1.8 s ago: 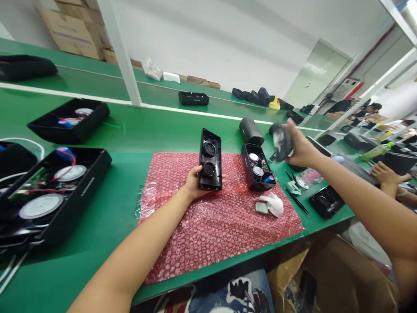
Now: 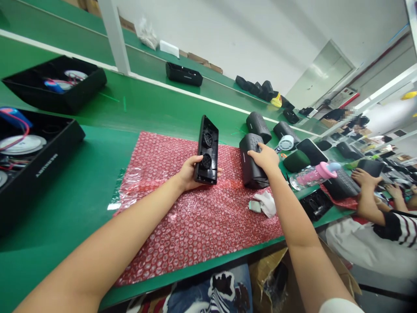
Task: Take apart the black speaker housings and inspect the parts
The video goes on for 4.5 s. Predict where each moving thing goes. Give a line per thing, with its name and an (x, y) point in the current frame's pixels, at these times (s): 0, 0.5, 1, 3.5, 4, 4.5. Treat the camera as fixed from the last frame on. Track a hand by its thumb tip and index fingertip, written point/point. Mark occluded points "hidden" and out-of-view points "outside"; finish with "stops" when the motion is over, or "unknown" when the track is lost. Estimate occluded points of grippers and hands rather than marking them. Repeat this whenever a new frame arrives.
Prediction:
black curved speaker cover: (207, 150) (208, 150) (208, 150) hidden hidden (268, 185)
right hand: (249, 152)/(258, 144) (249, 152)/(258, 144) (262, 132)/(274, 122) unknown

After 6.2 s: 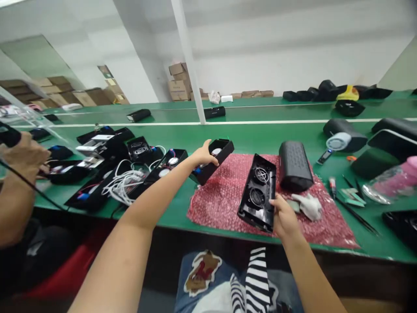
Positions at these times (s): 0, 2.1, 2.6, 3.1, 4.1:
black curved speaker cover: hidden hidden hidden (264, 144) (202, 176)
black speaker housing with drivers: (212, 161) (212, 174) (211, 176) (204, 174) (199, 187)
left hand: (218, 164)/(210, 141) (229, 182)/(223, 184) (229, 179)/(223, 180) (223, 186)/(221, 181) (205, 198)/(187, 170)

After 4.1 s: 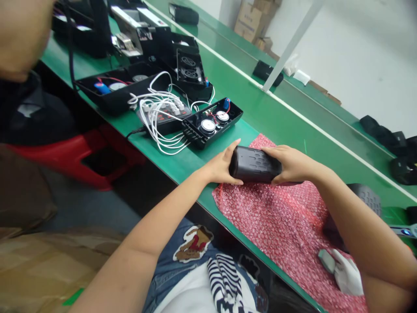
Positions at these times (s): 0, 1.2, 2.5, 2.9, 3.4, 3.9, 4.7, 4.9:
black curved speaker cover: (364, 202) (364, 202) (364, 202) (364, 202) (364, 202) (364, 202) (355, 208) (346, 201)
black curved speaker cover: (259, 162) (261, 161) (262, 161) (262, 161) (268, 163) (266, 161) (271, 164) (273, 165)
black speaker housing with drivers: (336, 231) (336, 231) (336, 231) (336, 231) (336, 231) (336, 231) (338, 214) (330, 206)
left hand: (240, 184)/(240, 139) (240, 186)/(241, 139) (241, 187)/(240, 138) (240, 186)/(240, 139) (240, 186)/(240, 139) (240, 182)/(241, 139) (257, 180)/(280, 149) (271, 180)/(274, 136)
right hand: (272, 180)/(260, 150) (271, 180)/(260, 149) (271, 179)/(260, 150) (270, 180)/(257, 150) (271, 168)/(268, 135) (266, 140)/(265, 135) (344, 197)/(346, 202) (330, 188)/(352, 192)

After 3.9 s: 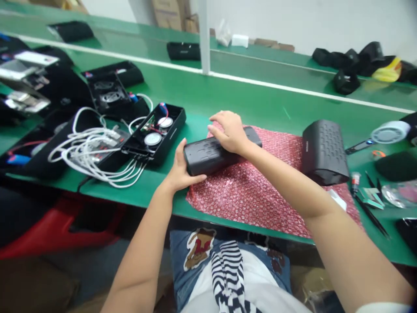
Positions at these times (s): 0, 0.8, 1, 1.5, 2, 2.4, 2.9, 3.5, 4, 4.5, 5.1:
black curved speaker cover: (328, 150) (322, 147) (312, 145) (282, 177) (253, 179) (252, 182) (250, 187) (251, 184) stops
black curved speaker cover: (220, 148) (227, 148) (227, 148) (215, 169) (214, 175) (214, 179) (215, 177) stops
black speaker housing with drivers: (316, 163) (308, 159) (298, 156) (292, 175) (270, 182) stops
black speaker housing with drivers: (222, 161) (227, 162) (218, 163) (233, 174) (230, 178) stops
left hand: (206, 179)/(185, 139) (220, 169)/(230, 129) (228, 164)/(216, 120) (237, 173)/(223, 157) (234, 179)/(226, 165) (235, 177)/(222, 163) stops
right hand: (207, 129)/(207, 124) (307, 141)/(314, 144) (290, 140)/(314, 133) (268, 180)/(281, 153) (270, 181)/(273, 162) (271, 177)/(272, 164) stops

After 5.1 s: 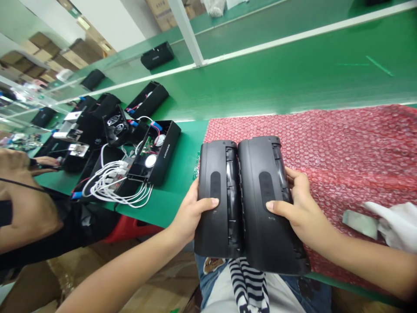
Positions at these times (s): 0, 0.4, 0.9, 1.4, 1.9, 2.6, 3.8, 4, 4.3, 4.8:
black curved speaker cover: (244, 204) (244, 204) (244, 204) (244, 203) (244, 203) (265, 206) (329, 205) (336, 214) (339, 239) (332, 250)
black curved speaker cover: (199, 198) (199, 199) (200, 198) (200, 198) (200, 198) (208, 199) (233, 194) (243, 203) (263, 218) (259, 217)
black speaker housing with drivers: (270, 204) (270, 204) (270, 204) (270, 203) (270, 204) (289, 202) (295, 207) (296, 208) (297, 226) (293, 237)
black speaker housing with drivers: (218, 198) (218, 199) (218, 198) (218, 198) (218, 198) (227, 196) (223, 221) (224, 198) (240, 209) (240, 209)
left hand: (220, 199)/(212, 176) (220, 199)/(212, 177) (221, 198)/(210, 175) (221, 197)/(210, 175) (221, 198)/(211, 175) (228, 194)/(209, 161) (229, 212)/(211, 162) (235, 224)/(217, 165) (243, 231)/(229, 174) (240, 226)/(227, 180)
right hand: (268, 198)/(279, 170) (269, 199)/(278, 170) (270, 200)/(278, 170) (268, 200)/(278, 171) (269, 198)/(279, 170) (277, 238)/(259, 215) (336, 219)/(332, 198) (332, 231)/(326, 227) (326, 259)/(322, 248) (347, 263)/(311, 210)

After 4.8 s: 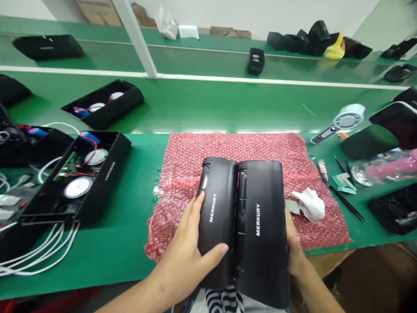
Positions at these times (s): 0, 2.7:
black curved speaker cover: (284, 230) (292, 209)
black curved speaker cover: (233, 223) (239, 204)
black speaker housing with drivers: (260, 231) (272, 212)
black speaker housing with drivers: (216, 221) (219, 204)
left hand: (218, 238)/(199, 195) (201, 208)/(211, 196)
right hand: (293, 235)/(267, 206) (280, 200)/(279, 191)

